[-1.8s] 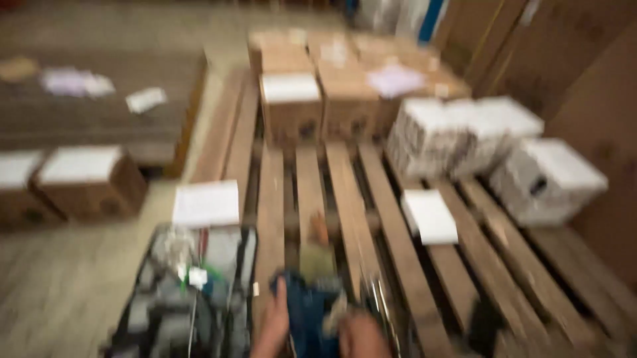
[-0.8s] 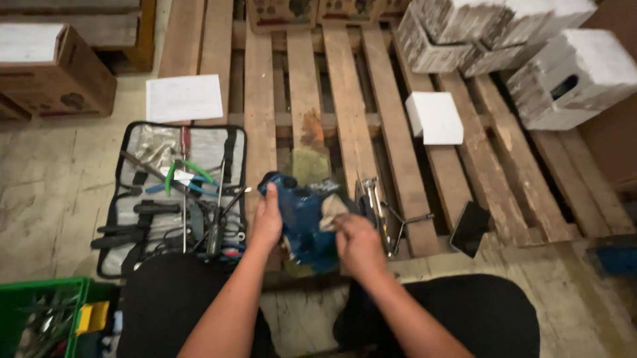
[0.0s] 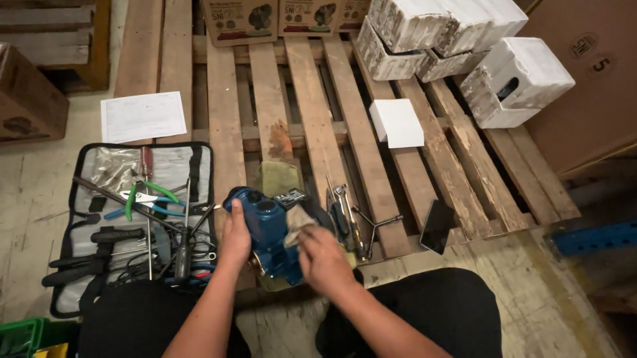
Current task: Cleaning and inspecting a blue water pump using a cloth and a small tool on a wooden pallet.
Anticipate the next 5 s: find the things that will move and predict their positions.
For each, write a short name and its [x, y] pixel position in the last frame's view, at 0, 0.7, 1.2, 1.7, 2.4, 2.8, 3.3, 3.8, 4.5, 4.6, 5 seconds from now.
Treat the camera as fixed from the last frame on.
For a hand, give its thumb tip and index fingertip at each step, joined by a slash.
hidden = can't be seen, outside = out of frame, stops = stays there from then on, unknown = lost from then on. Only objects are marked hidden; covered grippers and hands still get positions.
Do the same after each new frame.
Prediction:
beige wiping rag: [297, 225] [311, 229] [302, 232] [286, 252] [305, 230] [302, 222] [307, 230] [276, 267] [281, 241] [276, 239] [289, 248]
left hand: [237, 199]/[244, 208] [247, 203]/[253, 210] [242, 202]/[250, 208] [240, 200]/[245, 206] [226, 200]/[234, 204] [227, 194]/[239, 199] [225, 200]/[238, 207] [218, 198]/[238, 206] [219, 198]/[239, 205] [225, 198]/[240, 203] [237, 205]/[251, 206]
right hand: [300, 250]/[294, 237] [310, 243]/[312, 239] [302, 248]/[303, 235] [295, 262]/[296, 258] [311, 246]/[310, 237] [306, 241]/[304, 239] [312, 248]/[312, 236] [284, 281]/[288, 277] [289, 252]/[286, 240] [287, 249]/[283, 238] [284, 267]/[283, 253]

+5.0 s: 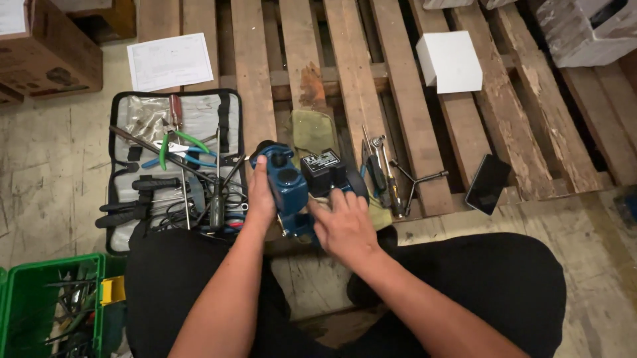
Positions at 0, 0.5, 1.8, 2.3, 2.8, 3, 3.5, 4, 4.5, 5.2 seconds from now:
blue water pump: [311, 187] [315, 191] [308, 199] [310, 206] [305, 208] [310, 203] [309, 184] [311, 189] [312, 199] [307, 201]
beige wiping rag: [320, 203] hidden [350, 205] [344, 224] [343, 222] [353, 218] [353, 183] [356, 192] [357, 202] [360, 194]
left hand: [265, 157]/[280, 158] [271, 164]/[287, 173] [262, 161]/[269, 166] [276, 169]/[288, 177] [270, 172]/[283, 187] [268, 171]/[278, 188] [259, 153]/[280, 153] [266, 164]/[280, 174] [293, 170]/[288, 161] [283, 175]/[279, 166]
right hand: [315, 222]/[314, 208] [314, 218]/[325, 213] [357, 202]/[350, 196] [350, 179]/[350, 189] [328, 175]/[335, 197] [344, 156]/[343, 183] [346, 144]/[347, 157] [347, 157]/[350, 164] [359, 155]/[357, 172] [369, 146]/[364, 159]

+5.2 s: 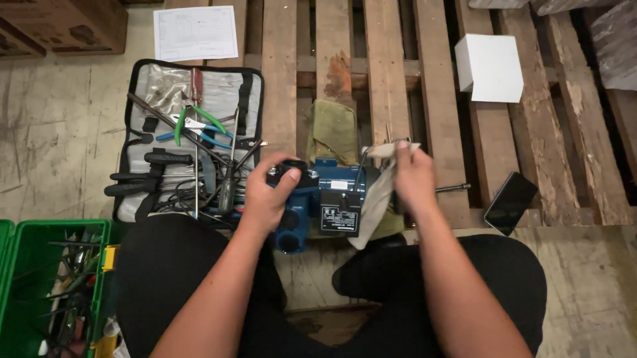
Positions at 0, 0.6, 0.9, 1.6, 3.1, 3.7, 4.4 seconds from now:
blue water pump: [320, 199] [325, 200] [315, 197] [309, 187] [307, 172] [311, 170] [316, 172]
beige wiping rag: [376, 197] [360, 164] [380, 219] [375, 191] [326, 156] [332, 162] [343, 166]
left hand: [300, 168]/[297, 158] [298, 175]/[297, 162] [272, 164]/[279, 157] [259, 151]/[269, 147] [274, 123]/[277, 134] [277, 123]/[275, 131] [273, 124]/[269, 130]
right hand: [393, 148]/[385, 160] [380, 159]/[373, 173] [371, 167]/[376, 182] [376, 146]/[370, 175] [325, 185]/[331, 158] [325, 215]/[327, 163] [349, 205]/[352, 175]

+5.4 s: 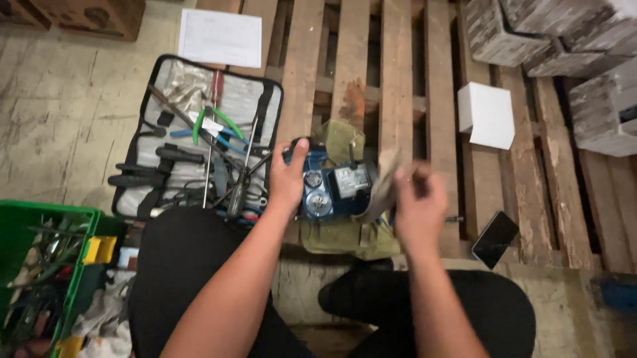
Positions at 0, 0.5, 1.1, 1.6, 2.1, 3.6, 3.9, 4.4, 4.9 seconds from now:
beige wiping rag: [384, 184] [342, 171] [338, 186] [345, 178] [350, 176] [376, 183] [375, 179] [366, 162] [347, 174]
left hand: [306, 140]/[295, 143] [307, 138]/[296, 141] [304, 138]/[295, 142] [306, 137]/[293, 139] [308, 139]/[301, 143] [351, 149]/[324, 138] [350, 142]/[326, 136] [324, 124]/[317, 136] [303, 130]/[305, 137]
right hand: [394, 172]/[400, 168] [341, 209]/[332, 173] [343, 198]/[330, 163] [356, 204]/[346, 165] [367, 193]/[347, 160] [380, 205]/[383, 176] [374, 193]/[379, 160] [348, 210]/[349, 172] [351, 185]/[357, 157]

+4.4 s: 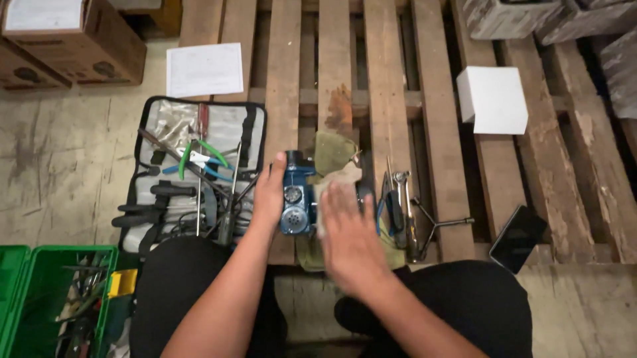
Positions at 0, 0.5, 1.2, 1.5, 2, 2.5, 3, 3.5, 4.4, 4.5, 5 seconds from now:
blue water pump: [313, 201] [317, 202] [327, 203] [327, 206] [329, 206] [325, 207] stops
beige wiping rag: [336, 185] [309, 204] [317, 222] [322, 218] [319, 223] [326, 242] [296, 227] [301, 198] [313, 224] [310, 221] [353, 244]
left hand: [286, 153]/[290, 163] [271, 160]/[281, 163] [277, 160]/[287, 163] [276, 159]/[286, 162] [275, 164]/[289, 163] [272, 164]/[292, 174] [275, 161]/[283, 171] stops
right hand: [323, 237]/[320, 197] [311, 216]/[320, 183] [295, 209]/[297, 228] [324, 213]/[295, 221] [328, 216]/[294, 219] [330, 238]/[311, 266] [294, 232]/[299, 216] [285, 204]/[303, 185] [292, 237]/[307, 209] [297, 244]/[309, 216] [364, 251]/[361, 239]

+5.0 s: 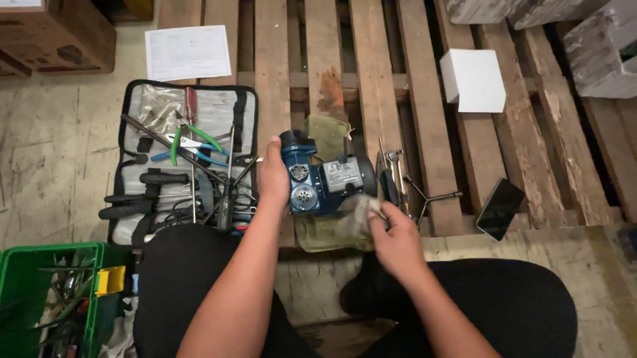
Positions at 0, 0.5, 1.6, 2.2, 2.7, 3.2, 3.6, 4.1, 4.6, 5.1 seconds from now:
blue water pump: [326, 180] [328, 180] [328, 180] [326, 189] [323, 179] [327, 181] [335, 173] [349, 199] [362, 216] [366, 216]
beige wiping rag: [357, 216] [338, 206] [348, 211] [345, 210] [381, 189] [381, 173] hidden hidden hidden hidden
left hand: [281, 133]/[287, 149] [282, 135]/[291, 146] [280, 137]/[287, 146] [287, 165]/[288, 161] [288, 197]/[281, 158] [298, 209]/[291, 158] [328, 199]/[307, 150] [328, 177]/[315, 167] [328, 191]/[312, 178] [330, 189]/[340, 204]
right hand: [368, 221]/[364, 211] [316, 235]/[318, 203] [344, 244]/[352, 215] [339, 224]/[353, 210] [385, 179]/[384, 184] [361, 165]/[369, 161] [375, 171]/[371, 172] [404, 172]/[397, 172] [416, 169]/[388, 183] [415, 167]/[386, 203]

